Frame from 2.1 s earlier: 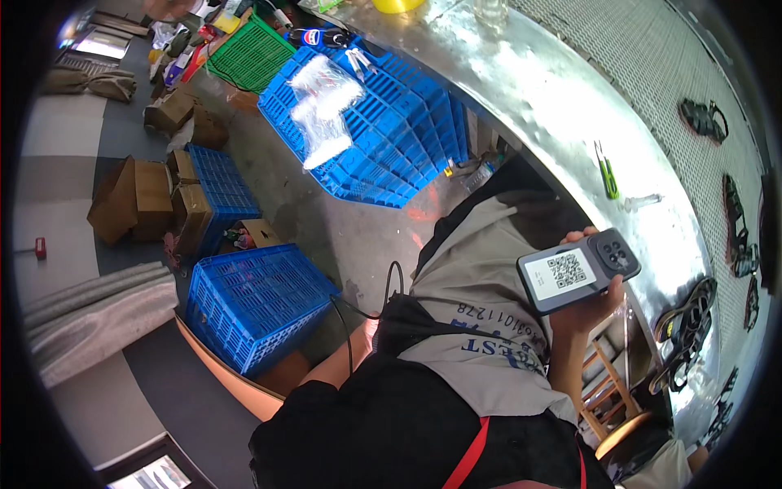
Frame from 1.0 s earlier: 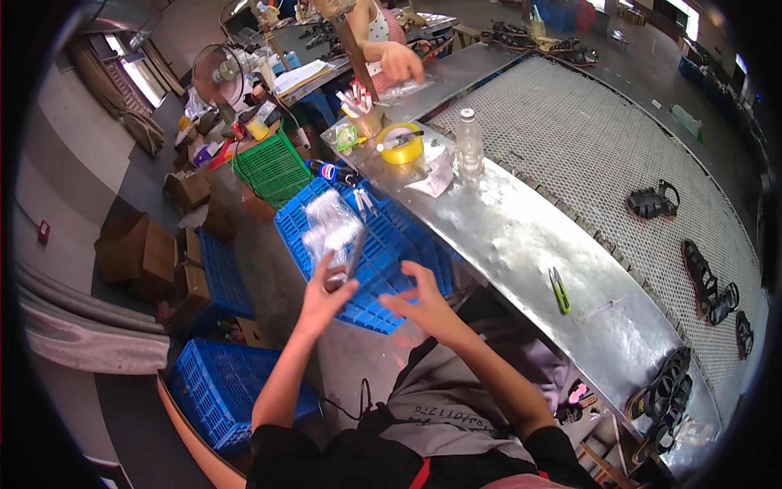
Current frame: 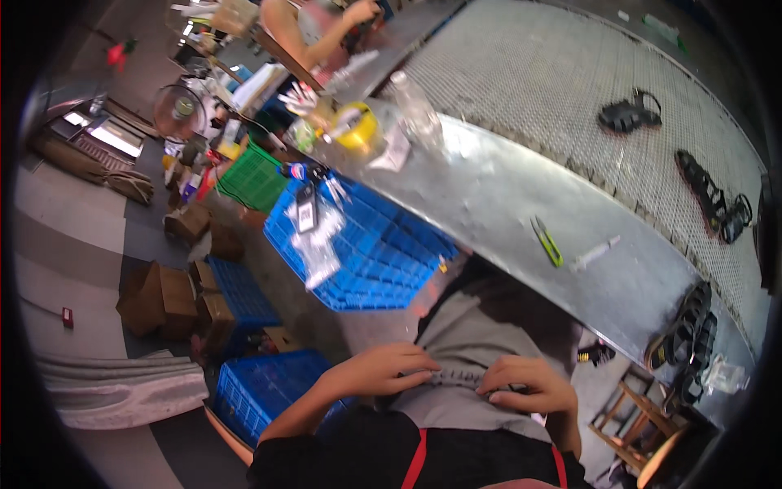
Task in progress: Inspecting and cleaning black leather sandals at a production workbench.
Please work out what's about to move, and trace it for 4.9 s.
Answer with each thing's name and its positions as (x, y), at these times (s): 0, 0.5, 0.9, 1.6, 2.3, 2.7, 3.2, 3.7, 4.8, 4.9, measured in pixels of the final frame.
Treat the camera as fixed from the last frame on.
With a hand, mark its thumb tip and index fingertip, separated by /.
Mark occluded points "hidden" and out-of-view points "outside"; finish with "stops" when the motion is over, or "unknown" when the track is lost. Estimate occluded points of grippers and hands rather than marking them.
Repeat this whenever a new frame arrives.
black leather sandal: (629, 112) (629, 112) (629, 112) (629, 112) (629, 112) (629, 112) (629, 112) (629, 112) (567, 61) (567, 58)
left hand: (427, 380)/(435, 373) (470, 402)/(477, 394) (501, 416)/(506, 400) (519, 429)/(512, 423) (526, 403)/(513, 407) (542, 381)/(531, 397) (523, 367)/(519, 375) (448, 341)/(450, 349) (405, 299)/(410, 310) (416, 297)/(418, 304)
right hand: (491, 398)/(482, 390) (505, 423)/(502, 411) (516, 438)/(521, 415) (522, 444)/(511, 437) (508, 441)/(521, 427) (519, 417)/(538, 396) (508, 426)/(517, 410) (491, 386)/(492, 373) (555, 91)/(577, 86) (550, 86)/(578, 87)

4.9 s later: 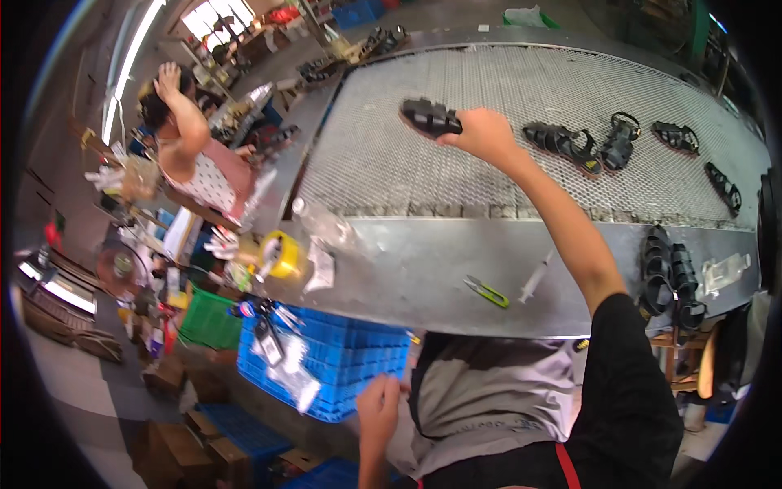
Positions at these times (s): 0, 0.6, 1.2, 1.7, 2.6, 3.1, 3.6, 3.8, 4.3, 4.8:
black leather sandal: (442, 120) (496, 381) (534, 379) (545, 355) (539, 358) (522, 376) (531, 397) (524, 403) (524, 406) (541, 390)
left hand: (395, 382)/(401, 386) (504, 363)/(511, 347) (539, 378)/(539, 375) (513, 353)/(507, 368) (511, 351)/(509, 358) (517, 390)/(522, 373) (491, 378)/(497, 372) (485, 365)/(480, 370) (476, 355)/(471, 371) (508, 388)/(510, 372)
right hand: (440, 145)/(465, 130) (518, 363)/(540, 336) (551, 359)/(555, 352) (569, 348)/(575, 345) (567, 343)/(572, 342) (534, 392)/(546, 381) (511, 395)/(526, 391) (509, 396)/(524, 392) (526, 390)/(536, 383) (524, 391)/(531, 382)

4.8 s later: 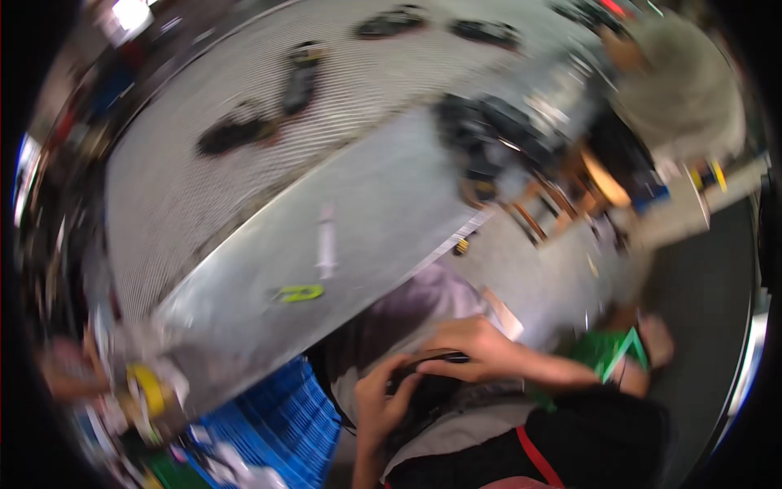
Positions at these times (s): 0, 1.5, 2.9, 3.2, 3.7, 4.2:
black leather sandal: (430, 377) (125, 236) hidden hidden hidden hidden
black leather sandal: (301, 77) (298, 103) (431, 360) (430, 353) (430, 356) (418, 401)
left hand: (412, 370)/(400, 353) (271, 341)/(262, 333) (379, 332)/(392, 323) (375, 326)/(390, 318) (372, 323)/(390, 319) (390, 386)/(381, 367)
right hand: (425, 370)/(424, 354) (306, 95)/(323, 95) (402, 332)/(419, 342) (396, 325)/(417, 338) (395, 320)/(403, 340) (414, 388)/(418, 374)

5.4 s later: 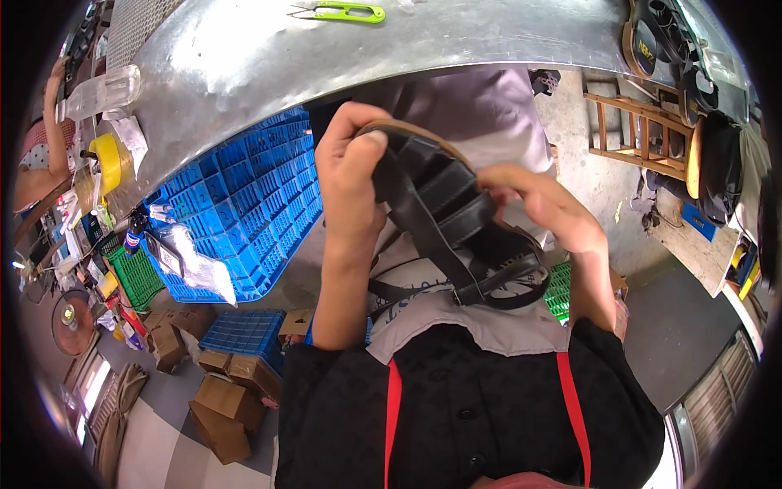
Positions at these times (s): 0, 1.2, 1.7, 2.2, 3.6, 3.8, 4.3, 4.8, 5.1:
black leather sandal: (446, 214) (472, 224) (502, 181) (430, 180) (401, 210) (438, 192) (483, 145) (475, 136) (490, 142)
left hand: (373, 136)/(385, 122) (421, 235)/(426, 213) (465, 201)/(473, 198) (396, 147)/(409, 159) (268, 158)/(304, 126) (332, 163)/(332, 131) (414, 128)/(402, 98) (414, 120)/(402, 99) (387, 157)/(420, 128)
right hand: (517, 209)/(479, 180) (533, 163)/(523, 136) (536, 97)/(521, 84) (528, 85)/(503, 90) (475, 250)/(458, 189) (519, 178)/(513, 145) (547, 122)/(556, 106) (530, 110)/(542, 97) (564, 95)/(557, 87)

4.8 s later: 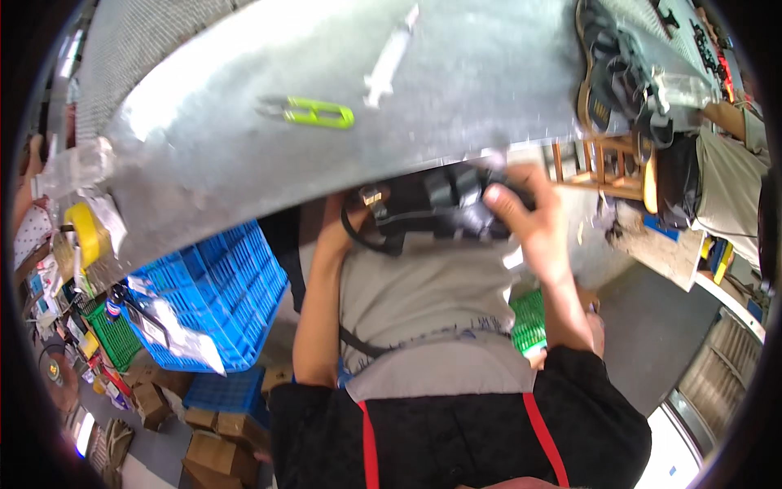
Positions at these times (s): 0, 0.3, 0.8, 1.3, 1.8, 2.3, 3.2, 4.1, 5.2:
black leather sandal: (437, 205) (453, 216) outside outside hidden hidden hidden hidden hidden
black leather sandal: hidden outside outside outside (366, 295) (429, 294) (449, 255) (439, 282) (433, 269)
left hand: (381, 197)/(368, 174) (361, 240)/(387, 204) (357, 178)/(381, 191) (384, 186)/(397, 200) (281, 284)/(323, 192) (348, 249)/(394, 200) (390, 200)/(411, 192) (373, 198)/(394, 188) (395, 300)/(417, 244)
right hand: (489, 194)/(500, 177) (519, 191)/(513, 177) outside outside (487, 350)/(479, 332) (429, 224)/(412, 217) (422, 188)/(404, 212) (406, 193)/(386, 208) (478, 163)/(442, 161)

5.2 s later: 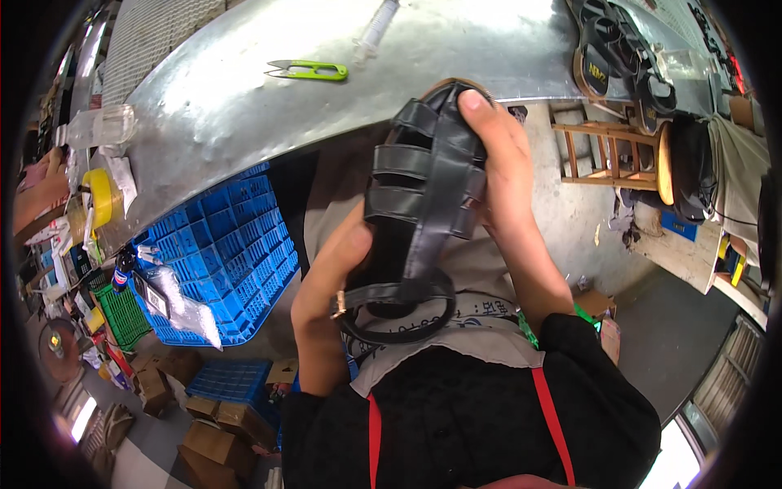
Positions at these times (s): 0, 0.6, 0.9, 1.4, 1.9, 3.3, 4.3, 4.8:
black leather sandal: (422, 202) (389, 207) (366, 208) (322, 217) (363, 216) outside stops
black leather sandal: hidden hidden hidden hidden hidden hidden outside (327, 112)
left hand: (379, 234)/(411, 189) (386, 239)/(399, 224) (358, 212)/(369, 208) (278, 175)/(291, 139) (324, 154)/(341, 121) (302, 128)/(302, 101) (311, 122)/(312, 96) (226, 200)/(236, 84)
right hand: (468, 101)/(435, 105) (421, 130)/(403, 144) (431, 125)/(409, 131) (459, 320)/(428, 245) (427, 313)/(412, 243) outside outside (450, 168)/(480, 139)

